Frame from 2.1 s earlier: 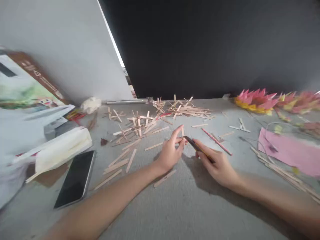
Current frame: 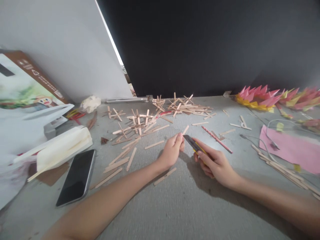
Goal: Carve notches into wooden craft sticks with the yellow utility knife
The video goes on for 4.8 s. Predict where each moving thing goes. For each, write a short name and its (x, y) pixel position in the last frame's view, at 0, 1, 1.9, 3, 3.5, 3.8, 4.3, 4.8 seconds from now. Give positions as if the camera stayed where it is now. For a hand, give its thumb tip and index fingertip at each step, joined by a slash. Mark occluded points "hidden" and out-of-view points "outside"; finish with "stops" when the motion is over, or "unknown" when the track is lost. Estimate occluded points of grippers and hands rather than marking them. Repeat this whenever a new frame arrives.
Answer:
right hand: (199, 152)/(191, 140) (199, 149)/(191, 141) (201, 147)/(195, 134) (198, 151)/(193, 138) stops

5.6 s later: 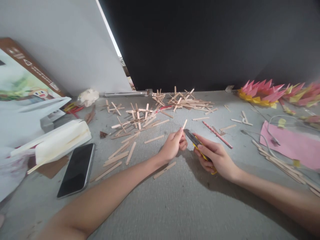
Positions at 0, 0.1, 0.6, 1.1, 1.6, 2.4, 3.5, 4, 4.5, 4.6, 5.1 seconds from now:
yellow and black utility knife: (198, 147) (199, 147) (198, 145) (198, 143) (198, 144) (198, 144) (201, 146) (207, 141) (210, 136) stops
wooden craft stick: (182, 129) (183, 129) (182, 129) (182, 129) (183, 129) (183, 129) (183, 128) (180, 126) (188, 131) (193, 139) (197, 142)
left hand: (184, 128)/(179, 141) (184, 127)/(179, 141) (184, 127)/(178, 141) (183, 127)/(178, 141) (182, 129)/(178, 140) (183, 128)/(177, 140) (184, 126)/(177, 140) (182, 124)/(176, 139) (189, 131)/(181, 147) (193, 137)/(184, 152) (197, 140)/(190, 155)
right hand: (197, 146)/(190, 135) (198, 146)/(190, 135) (199, 145)/(191, 134) (198, 143)/(191, 133) (198, 144)/(191, 133) (198, 144)/(192, 133) (200, 144)/(194, 139) (206, 138)/(198, 131) (203, 139)/(202, 137) (202, 140)/(205, 137) (201, 140)/(205, 139)

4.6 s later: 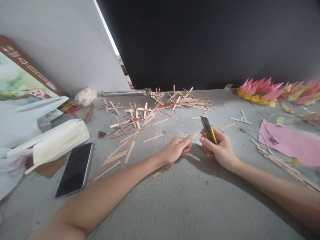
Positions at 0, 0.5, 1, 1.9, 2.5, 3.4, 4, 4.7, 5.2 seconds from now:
yellow and black utility knife: (210, 134) (210, 134) (207, 134) (203, 136) (201, 135) (198, 135) stops
wooden craft stick: (192, 138) (196, 141) (193, 142) (189, 135) (177, 125) (177, 125) (178, 126) stops
left hand: (192, 136)/(183, 151) (196, 139)/(189, 154) (199, 145)/(182, 149) (196, 138)/(194, 139) (182, 125)/(177, 124) (184, 126)/(178, 122) (185, 127)/(179, 122) (184, 131)/(182, 123) (185, 130)/(183, 124)
right hand: (201, 138)/(203, 135) (200, 139)/(203, 138) (198, 140)/(201, 138) (196, 141)/(198, 141) (201, 141)/(199, 134) (202, 143)/(195, 128) (200, 144)/(192, 131) stops

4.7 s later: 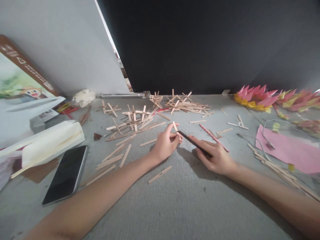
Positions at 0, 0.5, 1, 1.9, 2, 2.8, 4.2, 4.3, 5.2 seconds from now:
yellow and black utility knife: (195, 144) (197, 143) (198, 140) (199, 139) (199, 139) (200, 138) (196, 144) stops
left hand: (182, 135)/(180, 127) (183, 134)/(181, 128) (184, 133)/(182, 126) (184, 134)/(183, 125) (184, 134)/(183, 125) (183, 133)/(181, 124) (181, 136)/(182, 126) (181, 136)/(182, 126) (182, 133)/(175, 132)
right hand: (198, 151)/(189, 136) (199, 149)/(190, 135) (199, 144)/(190, 135) (202, 140)/(192, 131) (202, 140)/(192, 131) (203, 139)/(194, 130) (199, 149)/(190, 136) (199, 149)/(190, 136) (197, 151)/(190, 136)

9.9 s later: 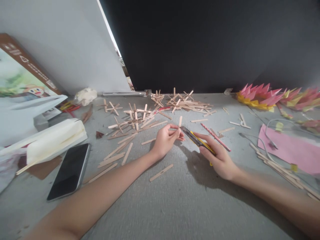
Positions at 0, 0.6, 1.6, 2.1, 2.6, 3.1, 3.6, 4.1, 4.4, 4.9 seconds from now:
wooden craft stick: (179, 127) (180, 125) (177, 127) (177, 129) (175, 132) (175, 130) (175, 130) (176, 129) (179, 126) (179, 126)
left hand: (183, 128)/(178, 131) (181, 128)/(180, 130) (179, 124)/(178, 131) (180, 125)/(177, 133) (178, 124)/(177, 133) (179, 125)/(176, 133) (179, 125)/(175, 133) (178, 123)/(177, 131) (177, 124)/(180, 129) (179, 129)/(181, 135)
right hand: (201, 147)/(194, 136) (202, 144)/(195, 133) (200, 147)/(192, 137) (199, 148)/(191, 139) (199, 148)/(191, 140) (200, 146)/(190, 139) (200, 146)/(190, 139) (200, 144)/(191, 137) (202, 140)/(194, 132) (202, 141)/(194, 132)

